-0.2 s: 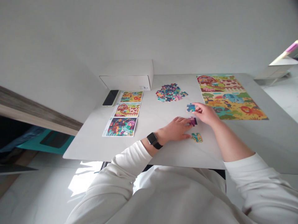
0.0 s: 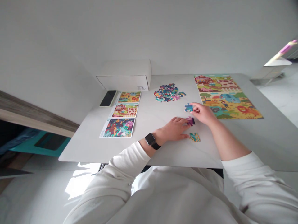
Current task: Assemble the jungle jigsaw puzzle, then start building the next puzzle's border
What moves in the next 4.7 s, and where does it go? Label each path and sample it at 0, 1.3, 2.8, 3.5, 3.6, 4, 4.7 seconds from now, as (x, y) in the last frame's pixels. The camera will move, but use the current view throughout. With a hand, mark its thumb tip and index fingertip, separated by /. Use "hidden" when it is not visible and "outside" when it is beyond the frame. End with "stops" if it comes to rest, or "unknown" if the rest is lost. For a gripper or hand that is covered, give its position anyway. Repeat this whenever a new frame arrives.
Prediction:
left hand: (189, 136)/(190, 127) (188, 135)/(190, 126) (189, 135)/(190, 126) (189, 135)/(190, 126) (188, 135)/(190, 126) (186, 131)/(189, 127) (162, 111)/(158, 120)

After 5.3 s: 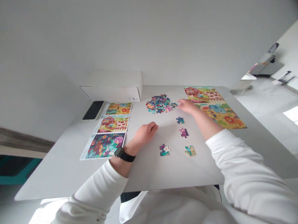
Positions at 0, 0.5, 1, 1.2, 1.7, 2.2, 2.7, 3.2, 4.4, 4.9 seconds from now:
teal jigsaw piece with yellow markings: (174, 105) (175, 104) (178, 120) (175, 130) (166, 126) (165, 121) stops
left hand: (156, 126)/(156, 131) (158, 127)/(158, 131) (160, 128)/(159, 129) (166, 129)/(165, 132) (161, 125)/(159, 130) (160, 120)/(158, 124) (162, 118)/(160, 121) (161, 119)/(160, 120) (163, 123)/(164, 118) (163, 123)/(164, 117)
right hand: (178, 107)/(177, 103) (175, 107)/(176, 103) (177, 117)/(178, 114) (174, 126)/(174, 122) (191, 111)/(189, 111) (187, 115)/(185, 114) (184, 116)/(182, 116) (183, 118)/(181, 116) (181, 123)/(179, 118) (181, 124)/(179, 120)

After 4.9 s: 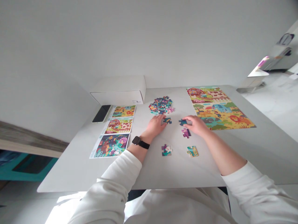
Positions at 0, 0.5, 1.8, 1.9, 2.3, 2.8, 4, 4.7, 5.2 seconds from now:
right hand: (184, 125)/(181, 121) (184, 125)/(182, 120) (186, 122)/(183, 117) (187, 121)/(183, 117) (186, 124)/(182, 117) (185, 123)/(182, 117) (188, 123)/(182, 117) (191, 124)/(183, 117) (188, 123)/(183, 117)

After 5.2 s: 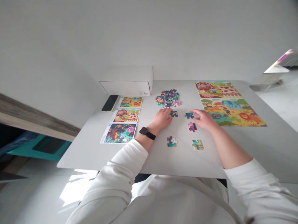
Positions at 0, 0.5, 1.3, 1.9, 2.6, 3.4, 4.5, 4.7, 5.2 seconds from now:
blue and teal patterned jigsaw piece: hidden hidden hidden hidden hidden (167, 97) (191, 104) (191, 102) (186, 106)
left hand: (171, 117)/(173, 111) (171, 117)/(172, 111) (166, 118)/(167, 110) (166, 118)/(162, 125) (165, 119)/(162, 124) (165, 119)/(163, 124) (165, 121)/(165, 122) (165, 119)/(166, 119) (172, 116)/(174, 111)
right hand: (194, 118)/(189, 111) (194, 118)/(189, 112) (193, 117)/(189, 111) (192, 111)/(190, 106) (169, 101)/(170, 96) (165, 102)/(161, 94) (194, 105)/(193, 103) (195, 103)/(192, 102) (188, 109)/(187, 104)

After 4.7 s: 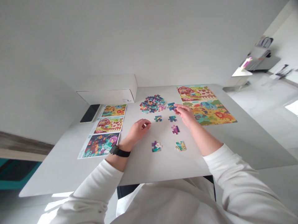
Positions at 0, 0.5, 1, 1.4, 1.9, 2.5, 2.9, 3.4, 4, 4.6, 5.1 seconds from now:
blue and teal patterned jigsaw piece: (172, 106) (169, 110) (162, 117) (162, 118) (162, 119) (161, 120) (160, 120) (163, 119) stops
left hand: (149, 125)/(150, 125) (157, 121)/(158, 116) (156, 122)/(158, 117) (154, 122)/(159, 119) (152, 123)/(158, 120) (150, 123)/(157, 120) (149, 124)/(155, 121) (152, 123)/(158, 120) (154, 118)/(154, 122) (148, 116)/(150, 118) (151, 114)/(149, 122)
right hand: (175, 108)/(173, 106) (170, 113)/(169, 108) (166, 118)/(164, 116) (165, 120)/(162, 118) (170, 117)/(166, 114) (174, 119)/(170, 116) (174, 119)/(171, 117) (174, 118)/(172, 116) (174, 117)/(172, 115) (169, 111)/(167, 108) (154, 107)/(149, 101)

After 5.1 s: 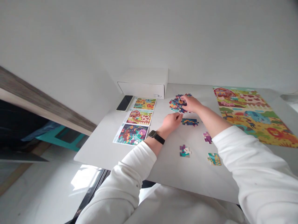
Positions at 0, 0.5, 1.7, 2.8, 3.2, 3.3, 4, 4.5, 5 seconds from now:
blue jigsaw piece with orange figure: (183, 103) (189, 104) (191, 125) (192, 126) (192, 126) (193, 127) (190, 127) (176, 121) (177, 121)
left hand: (182, 114)/(178, 122) (182, 113)/(180, 119) (189, 127)/(186, 129) (193, 130)/(189, 133) (193, 131)/(189, 134) (192, 132)/(188, 131) (186, 130)/(189, 122) (174, 123)/(176, 116) (175, 124)/(176, 117)
right hand: (183, 107)/(179, 99) (189, 109)/(187, 98) (195, 129)/(195, 123) (198, 125)/(199, 123) (198, 126)/(200, 124) (198, 126)/(200, 124) (198, 126)/(199, 124) (203, 123)/(203, 121) (202, 123)/(201, 121)

